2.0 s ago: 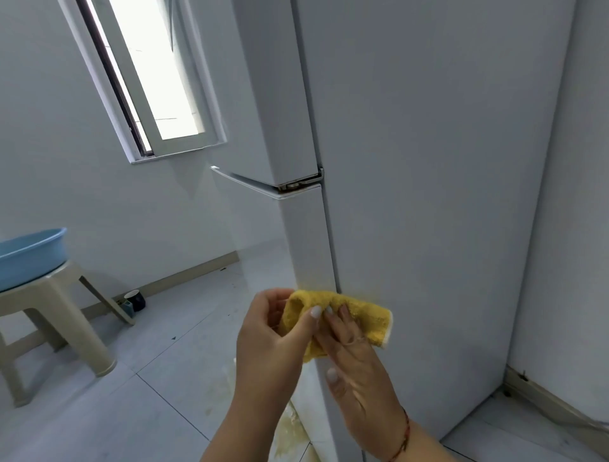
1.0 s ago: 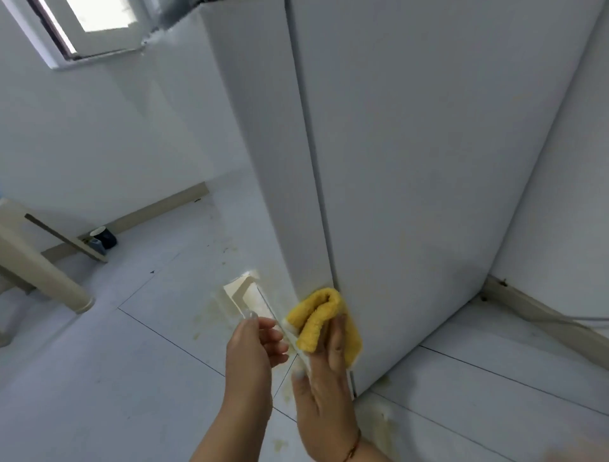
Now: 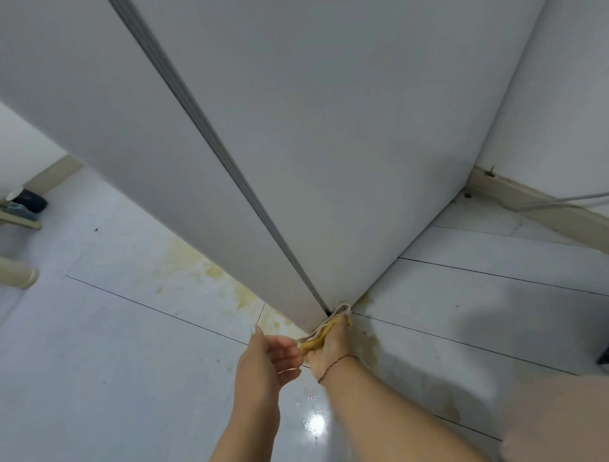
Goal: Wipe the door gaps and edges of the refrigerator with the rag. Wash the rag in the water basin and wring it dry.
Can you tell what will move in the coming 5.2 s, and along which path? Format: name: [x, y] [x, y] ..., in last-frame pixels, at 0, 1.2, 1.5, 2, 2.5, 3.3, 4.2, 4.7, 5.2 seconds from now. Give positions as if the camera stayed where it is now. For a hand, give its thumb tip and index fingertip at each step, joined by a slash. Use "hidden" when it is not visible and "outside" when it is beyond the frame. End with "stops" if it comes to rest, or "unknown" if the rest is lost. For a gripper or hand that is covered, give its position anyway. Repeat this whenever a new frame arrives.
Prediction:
yellow rag with white trim: [324, 330] hidden hidden hidden hidden hidden hidden hidden outside

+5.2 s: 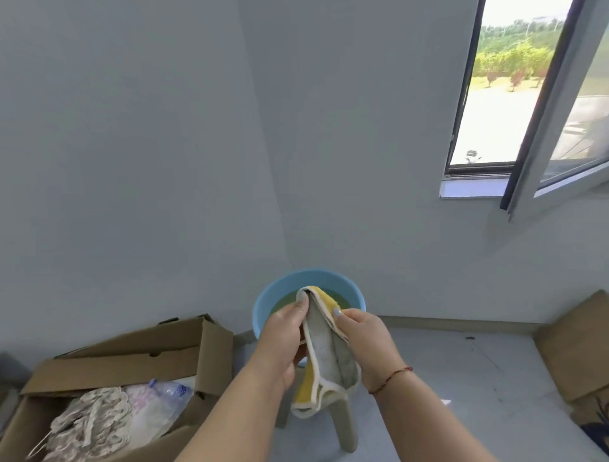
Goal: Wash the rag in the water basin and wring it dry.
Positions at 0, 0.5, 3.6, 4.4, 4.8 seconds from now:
yellow rag with white trim: [324, 351] [318, 271] [305, 307] [308, 280] [308, 286]
left hand: [310, 296]/[326, 308] [319, 273]/[321, 255] [292, 288]/[296, 294] [301, 265]/[316, 273] [293, 263]/[309, 276]
right hand: [331, 311]/[327, 330] [324, 260]/[319, 268] [313, 294]/[325, 304] [299, 280]/[297, 289] unknown

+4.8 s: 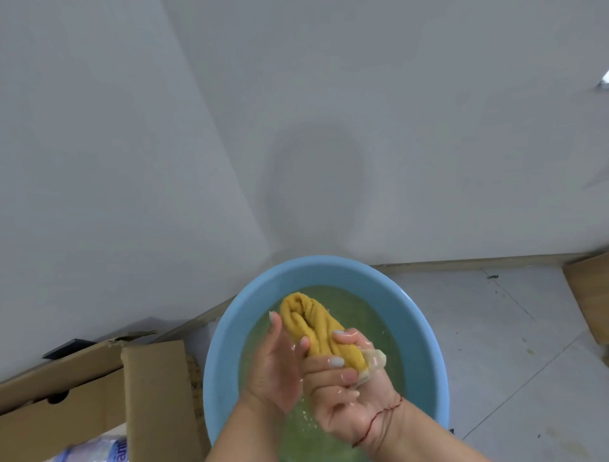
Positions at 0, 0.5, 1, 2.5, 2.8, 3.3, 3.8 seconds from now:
yellow rag with white trim: [320, 330] [317, 329] hidden [375, 311] [384, 299] [404, 313] [471, 258]
left hand: [287, 310]/[319, 303] [314, 310]/[306, 306] [296, 262]/[318, 262] [357, 282]/[356, 283] [400, 303]/[377, 292] [406, 277]/[405, 290] [414, 212]/[417, 229]

